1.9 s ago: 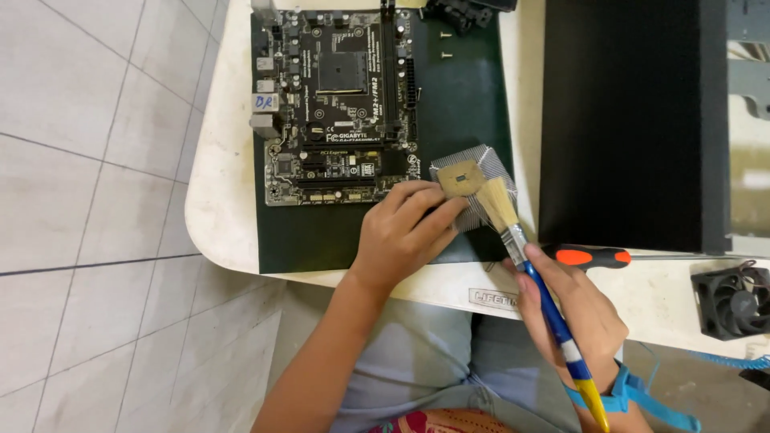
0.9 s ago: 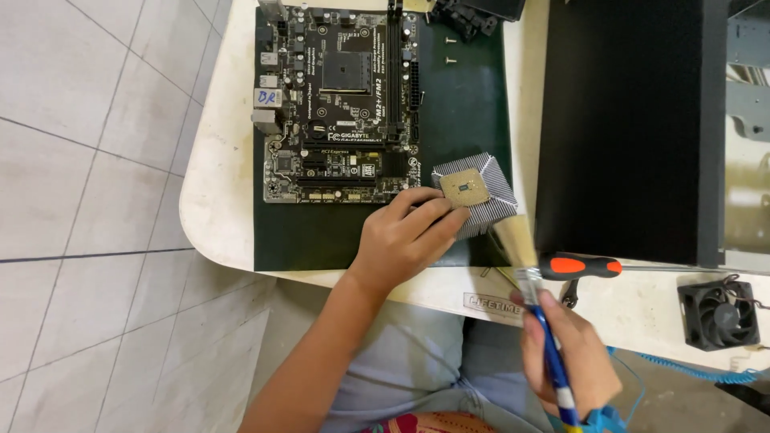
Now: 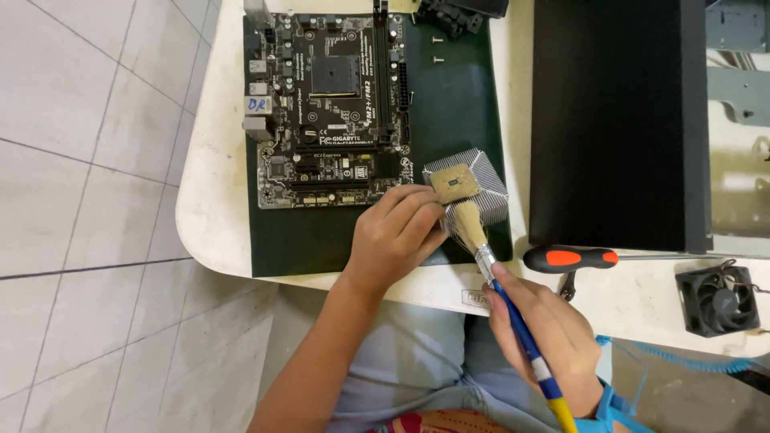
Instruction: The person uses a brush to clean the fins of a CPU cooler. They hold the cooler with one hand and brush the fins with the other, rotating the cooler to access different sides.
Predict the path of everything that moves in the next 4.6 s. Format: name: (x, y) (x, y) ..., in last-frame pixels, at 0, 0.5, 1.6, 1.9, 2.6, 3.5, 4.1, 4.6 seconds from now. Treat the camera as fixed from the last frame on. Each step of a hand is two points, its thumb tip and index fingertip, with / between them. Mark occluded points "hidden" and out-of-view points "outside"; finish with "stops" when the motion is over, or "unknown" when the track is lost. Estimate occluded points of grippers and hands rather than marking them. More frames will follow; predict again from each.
paintbrush with blue and yellow handle: (515, 318) (523, 330) (522, 315) (521, 323) (526, 327) (551, 325) (580, 331) (567, 300)
left hand: (447, 210)/(439, 212) (443, 210)/(435, 215) (448, 211)/(443, 210) (450, 214)/(444, 208) (446, 210)/(442, 202) (445, 205)/(442, 198) (445, 206)/(440, 196) (453, 211)/(445, 202)
right hand: (490, 298)/(498, 271) (503, 313)/(510, 285) (491, 292)/(500, 263) (494, 299)/(502, 269) (504, 301)/(505, 279) (528, 295)/(533, 278) (545, 292)/(552, 271) (539, 271)/(550, 244)

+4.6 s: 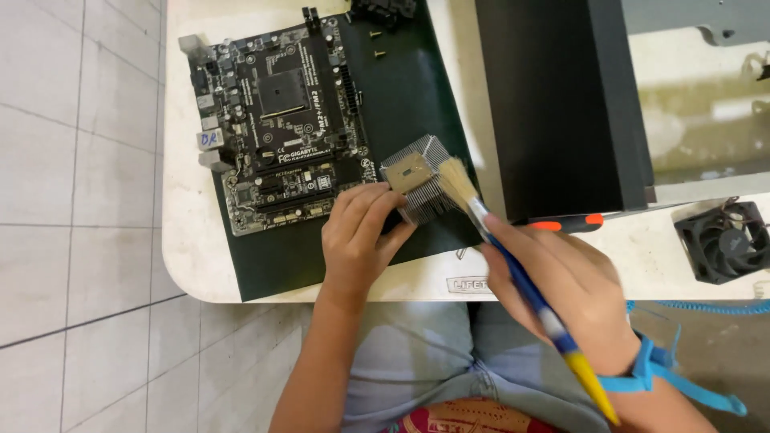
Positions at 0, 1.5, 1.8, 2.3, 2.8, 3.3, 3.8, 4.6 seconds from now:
finned aluminium heatsink with CPU attached: (420, 179) (422, 180) (421, 183) (423, 184) (422, 183) (417, 177) (394, 145) (415, 135)
paintbrush with blue and yellow handle: (521, 280) (521, 322) (486, 302) (479, 303) (485, 305) (517, 319) (578, 338) (589, 364)
left hand: (413, 206)/(400, 199) (410, 209)/(403, 206) (408, 209)/(401, 218) (405, 208)/(402, 218) (414, 210)/(403, 218) (404, 203)/(387, 198) (394, 174)/(343, 109) (417, 156)/(395, 114)
right hand: (491, 255)/(495, 226) (491, 291)/(492, 269) (458, 276)/(459, 247) (457, 281)/(458, 258) (459, 281)/(457, 255) (482, 287)/(483, 262) (554, 323)/(557, 296) (567, 339)/(564, 320)

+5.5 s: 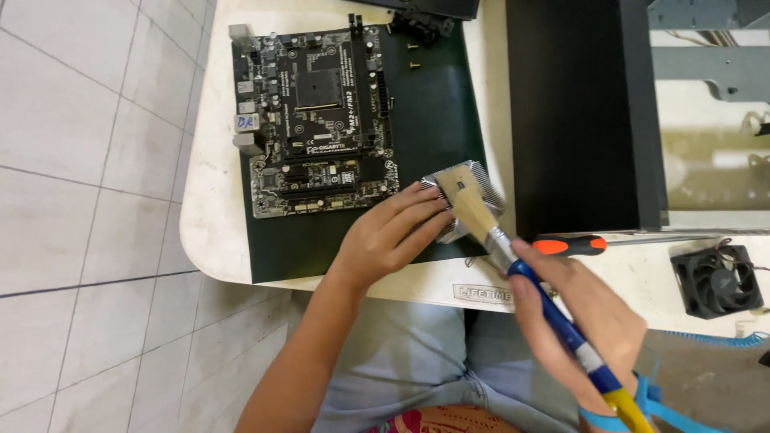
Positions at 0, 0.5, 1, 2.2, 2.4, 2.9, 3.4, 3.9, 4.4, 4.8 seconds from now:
paintbrush with blue and yellow handle: (547, 307) (508, 331) (526, 310) (525, 298) (526, 309) (541, 295) (545, 321) (551, 300) (514, 327) (573, 287)
left hand: (439, 220)/(449, 212) (430, 209)/(432, 193) (427, 209)/(436, 197) (430, 204)/(440, 197) (430, 205)/(437, 195) (425, 201)/(430, 186) (424, 201)/(430, 185) (430, 203)/(434, 189) stops
right hand: (520, 275)/(518, 250) (484, 311)/(483, 283) (500, 283)/(502, 256) (506, 283)/(518, 259) (500, 285)/(508, 264) (513, 271)/(518, 243) (509, 289)/(506, 265) (513, 278)/(510, 259) (507, 293)/(500, 281) (559, 287)/(532, 263)

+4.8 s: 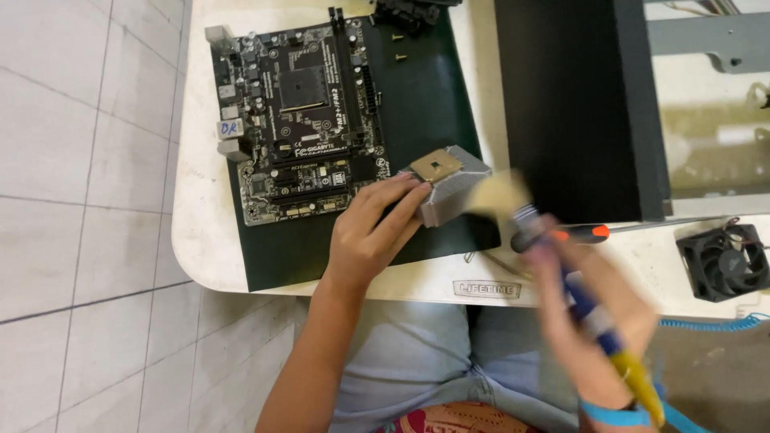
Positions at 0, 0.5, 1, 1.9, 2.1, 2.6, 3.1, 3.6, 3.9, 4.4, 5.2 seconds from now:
finned aluminium heatsink with CPU attached: (448, 184) (446, 189) (454, 197) (443, 215) (443, 218) (450, 218) (448, 218) (452, 220) (447, 218) (445, 217) (442, 211)
paintbrush with blue and yellow handle: (569, 286) (578, 275) (588, 279) (563, 249) (548, 255) (568, 272) (533, 253) (590, 255) (609, 260) (603, 281) (562, 272)
left hand: (421, 202)/(423, 188) (421, 209)/(426, 195) (420, 211)/(436, 200) (444, 257)/(404, 195) (437, 269)/(406, 193) (444, 253)/(413, 195) (444, 256)/(411, 192) (443, 256)/(419, 197) (433, 248)/(414, 192) (430, 249)/(411, 191) (435, 247)/(407, 191)
right hand: (554, 288)/(527, 261) (526, 260)/(520, 254) (536, 259)/(538, 227) (514, 233)/(541, 240) (518, 254)/(531, 252) (513, 253)/(532, 256) (500, 250)/(514, 262) (534, 253)/(544, 241) (562, 244)/(577, 231) (558, 255)/(564, 254) (538, 265)/(542, 277)

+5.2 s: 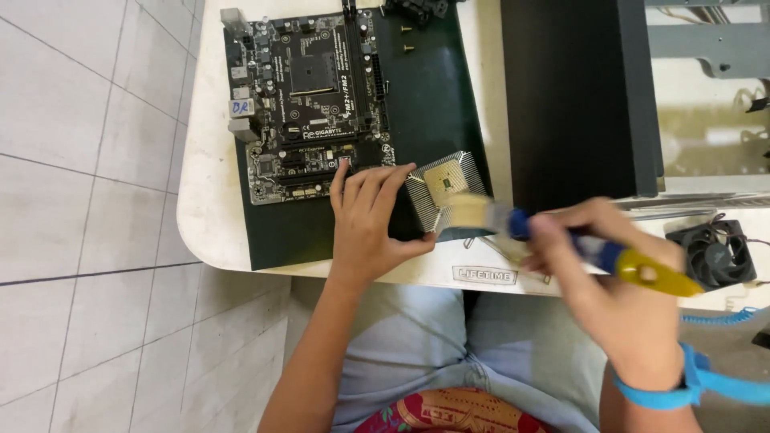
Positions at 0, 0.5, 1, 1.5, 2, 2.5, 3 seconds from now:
paintbrush with blue and yellow handle: (559, 237) (599, 272) (582, 288) (583, 308) (526, 222) (504, 203) (502, 196)
left hand: (437, 226)/(412, 170) (438, 226)/(410, 167) (423, 219)/(401, 167) (419, 204)/(409, 201) (449, 233)/(417, 164) (394, 367)/(470, 310) (442, 289)/(470, 249)
right hand: (537, 230)/(540, 243) (588, 248)/(592, 259) (592, 332)/(578, 299) (597, 349)/(576, 314) (527, 260)/(514, 226) (497, 245)/(490, 218) (482, 239)/(493, 204)

